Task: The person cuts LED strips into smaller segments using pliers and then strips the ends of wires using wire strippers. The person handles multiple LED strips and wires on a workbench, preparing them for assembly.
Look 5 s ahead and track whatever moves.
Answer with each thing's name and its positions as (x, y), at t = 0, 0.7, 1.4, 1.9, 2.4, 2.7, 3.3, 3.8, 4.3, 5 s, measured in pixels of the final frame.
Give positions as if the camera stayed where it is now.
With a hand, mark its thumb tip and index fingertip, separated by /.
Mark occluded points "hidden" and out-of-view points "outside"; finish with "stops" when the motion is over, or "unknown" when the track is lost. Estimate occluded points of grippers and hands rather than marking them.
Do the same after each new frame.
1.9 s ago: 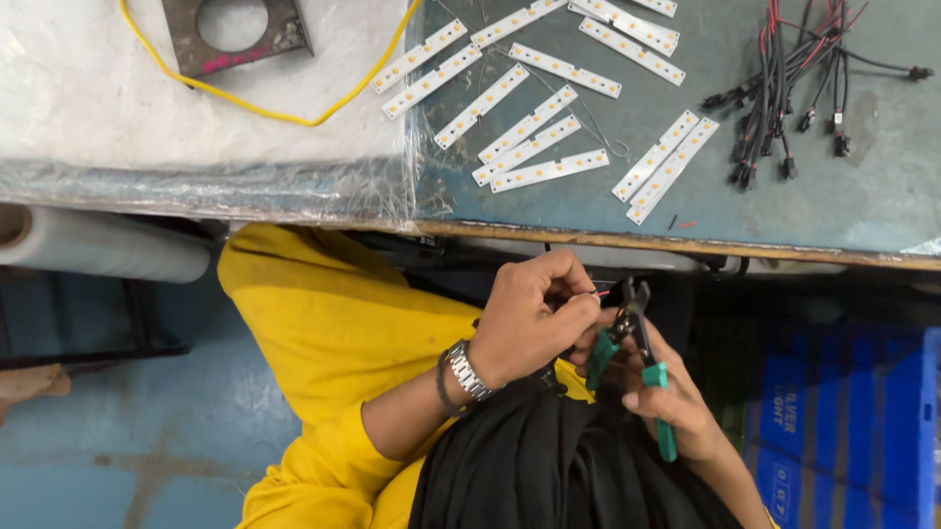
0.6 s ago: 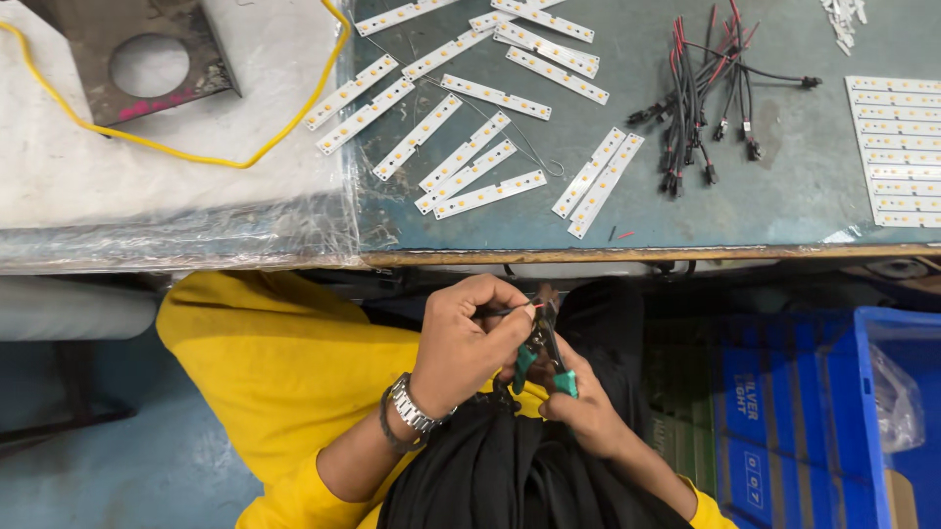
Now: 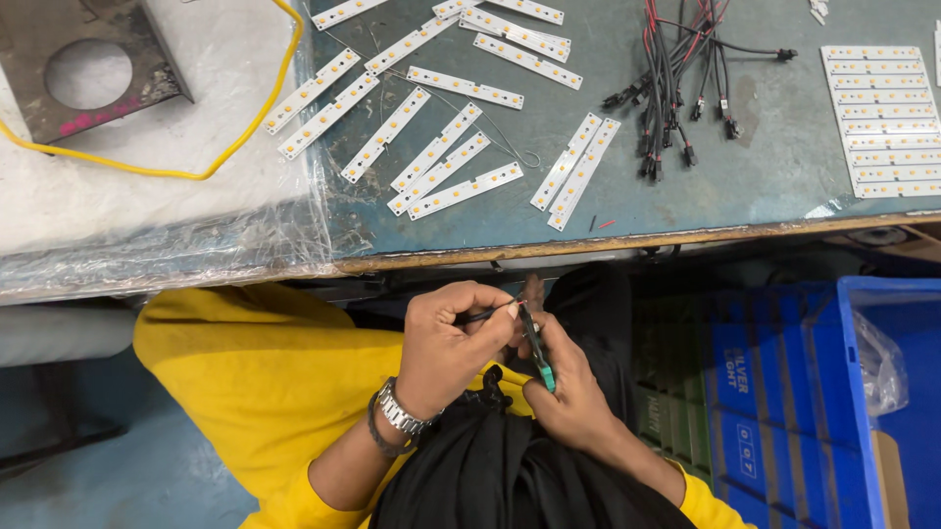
green-handled wire stripper: (537, 350) (538, 352) (600, 356) (711, 339) (556, 368) (556, 362) (563, 363) (565, 361) (566, 359) (835, 344)
black connector cable with red lead: (473, 314) (472, 318) (533, 327) (464, 320) (482, 315) (500, 326) (504, 343) hidden hidden (441, 332)
left hand: (510, 310)/(513, 310) (511, 312)/(513, 309) (570, 323)/(570, 319) (500, 301)/(493, 301) (512, 306)/(510, 290) (525, 315)/(523, 302) (531, 324)/(529, 310) (531, 325)/(529, 311) (532, 324)/(532, 311) (480, 294)/(479, 288)
right hand: (539, 384)/(516, 324) (540, 385)/(520, 340) (580, 411)/(573, 351) (651, 372)/(643, 315) (571, 419)/(522, 363) (572, 412)/(520, 347) (569, 399)/(546, 346) (569, 395)/(552, 358) (572, 398)/(557, 367) (712, 370)/(727, 322)

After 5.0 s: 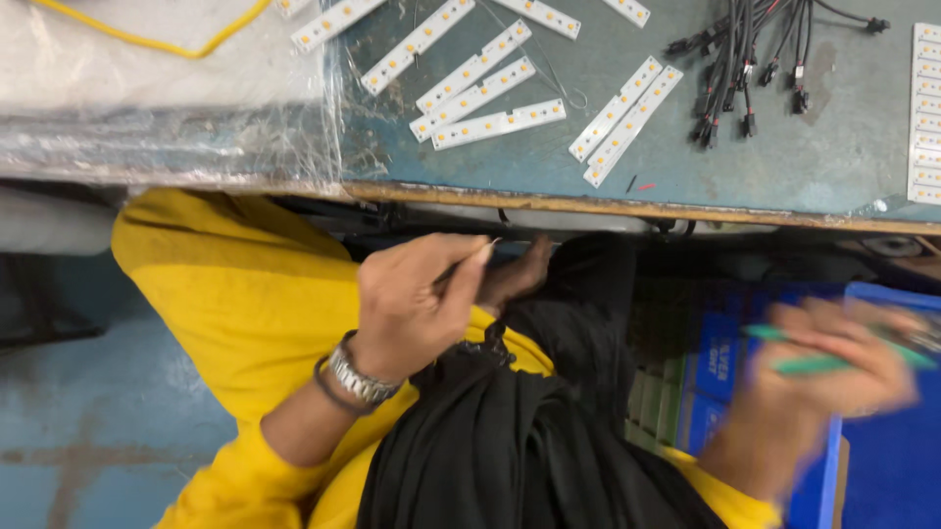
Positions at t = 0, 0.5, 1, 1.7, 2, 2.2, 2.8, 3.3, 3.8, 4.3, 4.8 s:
green-handled wire stripper: (853, 347) (732, 314) (682, 323) (633, 298) (600, 288) (584, 283) (622, 298) (635, 303) (603, 298) (601, 337) (582, 339)
black connector cable with red lead: (448, 276) (542, 320) (504, 307) (236, 62) (251, 65) (240, 73) (238, 81) stops
black connector cable with red lead: hidden hidden hidden hidden hidden hidden hidden (662, 31) outside (536, 256) (524, 285)
left hand: (495, 242)/(494, 235) (568, 321)/(567, 313) (539, 303)/(542, 306) (314, 89)/(317, 69) (309, 99)/(317, 69) (311, 108)/(303, 65) outside (689, 9)/(652, 11) outside (566, 260)/(580, 262) (561, 280)/(567, 276)
right hand: (715, 355)/(743, 310) (705, 356)/(719, 303) (657, 374)/(650, 289) (612, 352)/(600, 262) (579, 340)/(570, 254) (568, 340)/(555, 245) (617, 354)/(594, 270) (631, 353)/(608, 277) (596, 344)/(577, 275) (594, 385)/(571, 309) (581, 390)/(552, 308)

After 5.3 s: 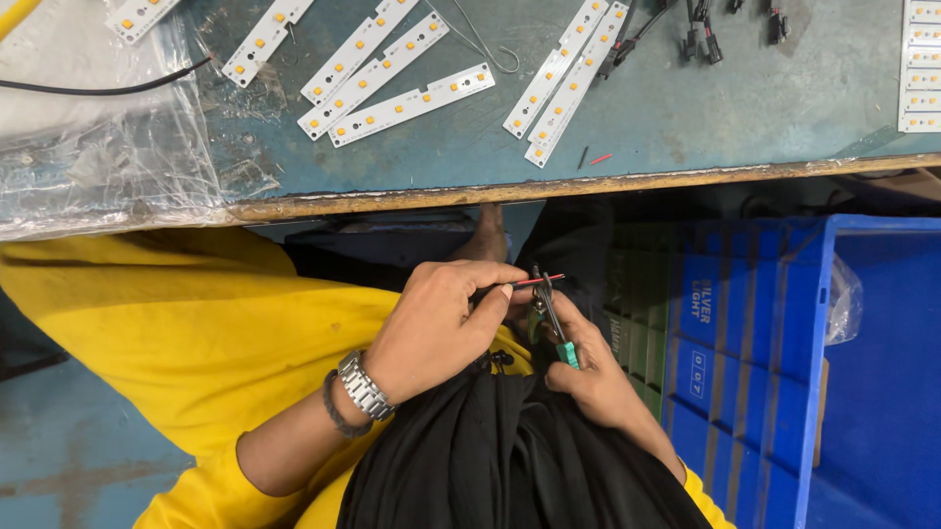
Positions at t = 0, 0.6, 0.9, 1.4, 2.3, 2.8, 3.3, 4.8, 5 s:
green-handled wire stripper: (554, 326) (550, 323) (550, 323) (551, 326) (543, 322) (544, 326) (544, 324) (613, 246) (612, 250)
black connector cable with red lead: (478, 297) (478, 300) (478, 300) (486, 296) (478, 296) (482, 297) (484, 297) (554, 177) (555, 180)
left hand: (504, 293)/(524, 275) (501, 294)/(524, 270) (500, 292)/(522, 271) (524, 288)/(524, 280) (513, 287)/(517, 277) (519, 289)/(521, 284) (520, 292)/(524, 285) (602, 185)/(597, 183) (602, 188)/(597, 188)
right hand: (558, 382)/(514, 298) (553, 379)/(513, 292) (554, 379)/(514, 295) (552, 375)/(526, 286) (543, 373)/(518, 281) (545, 376)/(515, 293) (541, 374)/(515, 301) (599, 300)/(575, 221) (601, 306)/(574, 226)

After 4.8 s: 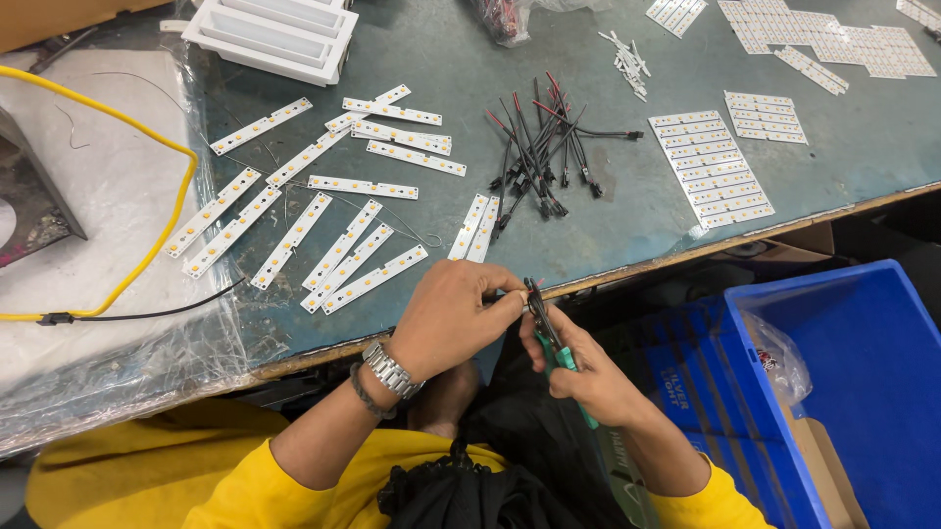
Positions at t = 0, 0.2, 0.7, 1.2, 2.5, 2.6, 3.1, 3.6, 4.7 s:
green-handled wire stripper: (551, 341) (552, 344) (550, 351) (551, 347) (555, 364) (556, 370) (565, 386) (558, 397) (521, 390)
black connector cable with red lead: (488, 298) (489, 301) (484, 305) (487, 303) (475, 328) (473, 332) (461, 356) (465, 339) (467, 366)
left hand: (519, 297)/(520, 297) (520, 298)/(520, 300) (516, 306)/(517, 312) (518, 304)/(523, 299) (494, 330)/(519, 304) (488, 339)/(513, 311) (486, 349)/(503, 334) (486, 336)/(501, 318) (498, 348)/(498, 341)
right hand: (553, 386)/(520, 329) (555, 390)/(520, 333) (563, 398)/(514, 329) (558, 391)/(523, 330) (563, 413)/(521, 341) (563, 418)/(523, 344) (554, 431)/(531, 359) (548, 442)/(522, 368) (516, 427)/(496, 371)

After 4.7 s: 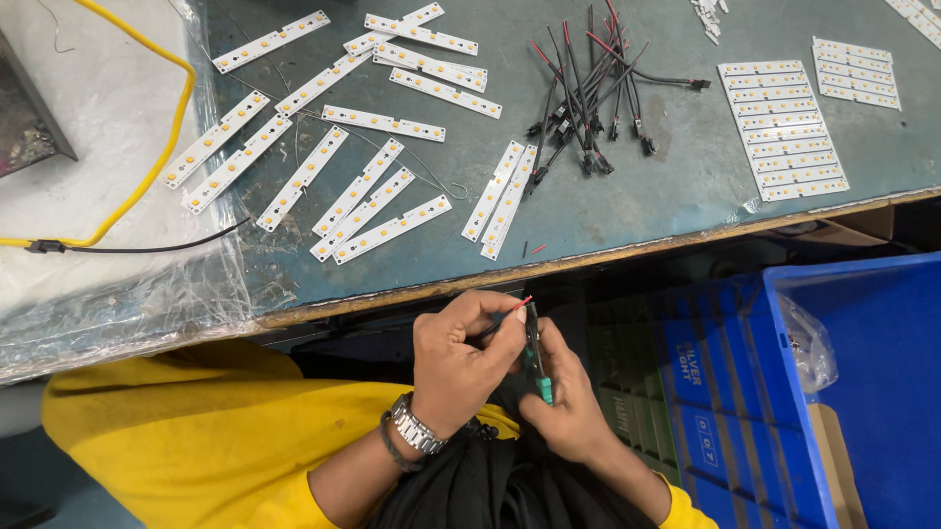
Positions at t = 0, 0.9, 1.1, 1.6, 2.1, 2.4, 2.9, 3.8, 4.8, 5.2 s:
green-handled wire stripper: (537, 360) (538, 361) (542, 360) (706, 332) (543, 371) (537, 369) (542, 367) (538, 365) (617, 361) (837, 376)
black connector cable with red lead: (482, 332) (485, 339) (487, 335) (475, 325) (463, 314) (465, 331) (476, 339) (471, 351) (542, 369) (497, 386)
left hand: (518, 316)/(518, 309) (519, 324)/(520, 314) (524, 320)/(525, 309) (458, 291)/(465, 294) (488, 304)/(487, 294) (497, 313)/(497, 298) (505, 322)/(505, 305) (500, 330)/(497, 325) (574, 342)/(580, 322) (538, 333)/(540, 321)
right hand: (528, 397)/(511, 338) (536, 395)/(528, 365) (531, 393)/(526, 363) (649, 346)/(665, 300) (551, 421)/(506, 351) (548, 418)/(500, 348) (546, 412)/(501, 340) (544, 406)/(518, 362) (600, 404)/(602, 351) (855, 375)/(875, 295)

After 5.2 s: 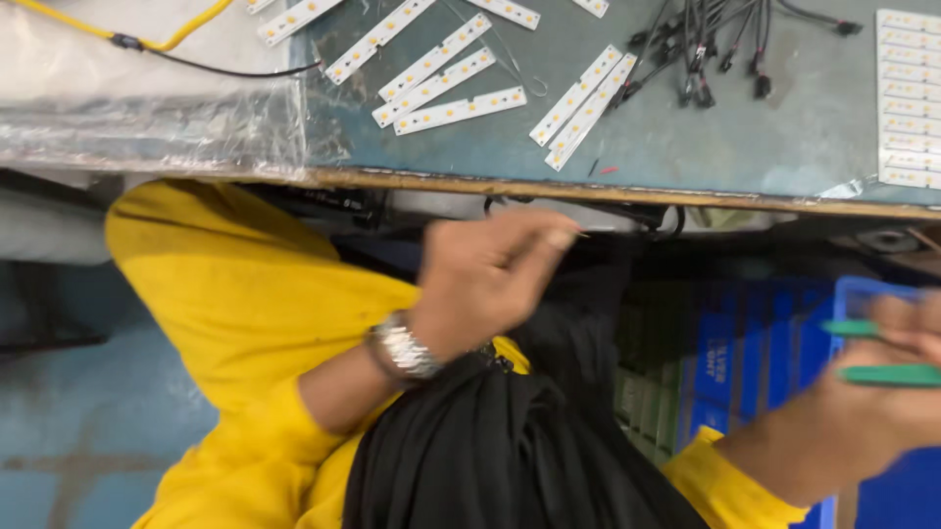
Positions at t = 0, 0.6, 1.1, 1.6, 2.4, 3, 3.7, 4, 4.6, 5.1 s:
green-handled wire stripper: (897, 353) (663, 311) (657, 285) (634, 277) (640, 304) (597, 306) (560, 312) (557, 310) (555, 305) (555, 302)
black connector cable with red lead: (522, 253) (552, 219) (343, 26) outside stops
black connector cable with red lead: hidden hidden hidden hidden (603, 16) (537, 203) (503, 243) (502, 249) (502, 253) (501, 260)
left hand: (574, 233)/(579, 224) (577, 220)/(577, 222) (374, 41)/(375, 46) (312, 26)/outside outside (572, 209)/(573, 211) (539, 243)/(544, 239) (538, 248)/(542, 246) (531, 254)/(535, 249) (506, 247)/(532, 255)
right hand: (921, 354)/outside (674, 327)/(651, 267) (701, 287)/(642, 247) (678, 282)/(613, 243) (686, 310)/(618, 270) (583, 335)/(573, 272) (535, 346)/(538, 276) (537, 343)/(540, 272) (536, 345)/(538, 271) (540, 344)/(531, 271)

